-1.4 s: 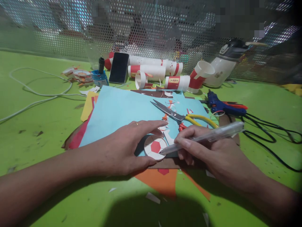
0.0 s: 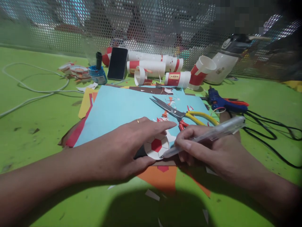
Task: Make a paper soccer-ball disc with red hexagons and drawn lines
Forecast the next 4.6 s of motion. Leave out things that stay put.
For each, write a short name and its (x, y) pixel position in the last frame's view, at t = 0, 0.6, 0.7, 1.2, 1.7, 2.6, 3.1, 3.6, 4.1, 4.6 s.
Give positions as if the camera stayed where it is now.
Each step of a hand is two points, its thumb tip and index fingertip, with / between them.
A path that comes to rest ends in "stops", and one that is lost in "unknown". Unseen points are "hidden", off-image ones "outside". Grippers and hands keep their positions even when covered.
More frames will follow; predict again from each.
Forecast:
clear gray pen: (204, 137) (204, 137) (204, 137) (204, 138) (205, 137) (207, 141) (249, 111) (214, 103) (191, 100) (187, 101)
left hand: (158, 156)/(177, 128) (158, 157)/(179, 128) (158, 157)/(178, 128) (156, 157)/(179, 129) (156, 157)/(179, 129) (155, 158)/(181, 133) (155, 157)/(172, 121) (160, 174)/(166, 118) (163, 171)/(170, 119) (163, 168)/(169, 123)
right hand: (176, 141)/(179, 152) (177, 140)/(179, 151) (176, 139)/(178, 151) (176, 142)/(180, 153) (177, 141)/(181, 152) (176, 144)/(179, 156) (219, 105)/(210, 108) (202, 99)/(203, 87) (194, 99)/(196, 92) (190, 102)/(193, 93)

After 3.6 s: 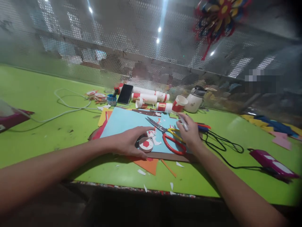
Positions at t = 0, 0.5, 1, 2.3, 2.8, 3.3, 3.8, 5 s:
clear gray pen: (183, 123) (172, 120) (167, 121) stops
small jar of blue paint: (111, 100) (111, 100) (111, 100) hidden (126, 93) (147, 122) (147, 127) (148, 136)
black marker with blue-coated tip: (115, 93) (115, 93) (115, 93) hidden (136, 86) (162, 116) (165, 108) (161, 113)
left hand: (148, 159)/(154, 128) (150, 156)/(156, 129) (150, 155)/(156, 132) (148, 154)/(151, 139) (144, 130)/(142, 131) (151, 135)/(152, 117) (149, 136)/(150, 120) (151, 142)/(152, 130)

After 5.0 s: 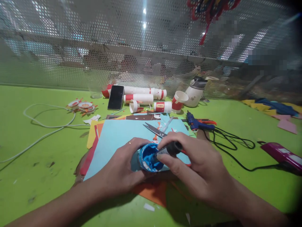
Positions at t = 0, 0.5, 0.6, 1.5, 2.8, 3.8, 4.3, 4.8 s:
small jar of blue paint: (150, 158) (151, 158) (151, 161) (149, 159) (149, 159) (148, 163) (149, 166) (151, 165)
black marker with blue-coated tip: (168, 150) (169, 149) (167, 152) (170, 151) (169, 149) (176, 166) (186, 169) (169, 150)
left hand: (155, 168)/(154, 149) (154, 172)/(154, 152) (156, 173)/(155, 153) (154, 175)/(154, 153) (154, 174)/(152, 152) (152, 184)/(153, 159) (150, 181)/(154, 156) (149, 176)/(154, 155)
right hand: (165, 156)/(162, 155) (162, 152)/(161, 153) (159, 155)/(158, 158) (162, 151)/(163, 152) (167, 154)/(165, 150) (183, 175)/(169, 171) (191, 184)/(177, 179) (169, 145)/(174, 151)

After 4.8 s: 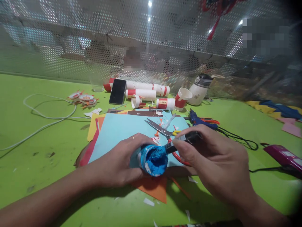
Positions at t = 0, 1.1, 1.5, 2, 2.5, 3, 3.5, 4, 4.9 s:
small jar of blue paint: (153, 160) (149, 152) (150, 153) (148, 154) (149, 152) (151, 154) (151, 155) (150, 154) (150, 157)
black marker with blue-coated tip: (177, 144) (181, 140) (177, 144) (187, 157) (177, 149) (194, 154) (182, 152) (188, 162) (179, 153)
left hand: (150, 172)/(156, 151) (151, 172)/(152, 146) (152, 178)/(153, 149) (149, 178)/(153, 150) (151, 175)/(152, 147) (150, 173)/(154, 148) (150, 172)/(153, 148) (148, 170)/(152, 146) (150, 169)/(155, 145)
right hand: (174, 141)/(179, 147) (189, 134)/(188, 138) (180, 148)/(176, 140) (198, 168)/(182, 161) (178, 154)/(172, 146) (203, 161)/(191, 147) (186, 159)/(177, 149) (200, 176)/(183, 166) (183, 166)/(176, 156)

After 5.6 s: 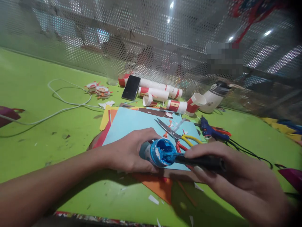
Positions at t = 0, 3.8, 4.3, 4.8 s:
small jar of blue paint: (161, 153) (158, 137) (150, 129) (158, 137)
black marker with blue-coated tip: (191, 160) (246, 143) (215, 129) (194, 132)
left hand: (159, 174)/(166, 150) (161, 153)/(160, 131) (154, 141)/(151, 125) (163, 154)/(160, 132)
right hand: (196, 172)/(188, 161) (258, 132)/(254, 136) (232, 117)/(230, 127) (211, 122)/(208, 135)

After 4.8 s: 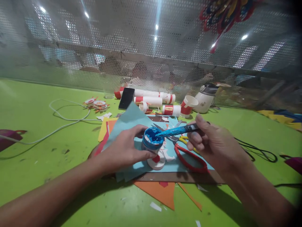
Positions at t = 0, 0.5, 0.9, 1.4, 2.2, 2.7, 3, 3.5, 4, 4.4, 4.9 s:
small jar of blue paint: (153, 140) (149, 138) (150, 139) (139, 129) (144, 128) stops
black marker with blue-coated tip: (183, 129) (200, 129) (197, 129) (197, 120) (198, 131) (199, 132) (197, 134) (179, 142) (174, 142) (172, 143) (170, 143)
left hand: (159, 156)/(155, 135) (156, 151)/(152, 134) (158, 153)/(153, 136) (146, 138)/(140, 125) (137, 135)/(131, 126) (149, 167)/(156, 139) (155, 168)/(163, 140) (162, 174)/(160, 139) (158, 172)/(158, 139) stops
right hand: (194, 118)/(197, 130) (207, 116)/(206, 126) (207, 121)/(202, 126) (207, 114)/(206, 115) (200, 120)/(207, 127) (200, 120)/(204, 125) (197, 122)/(200, 127) (176, 138)/(178, 144) (173, 140)/(174, 144) (171, 143)/(170, 144) (169, 143)/(169, 144)

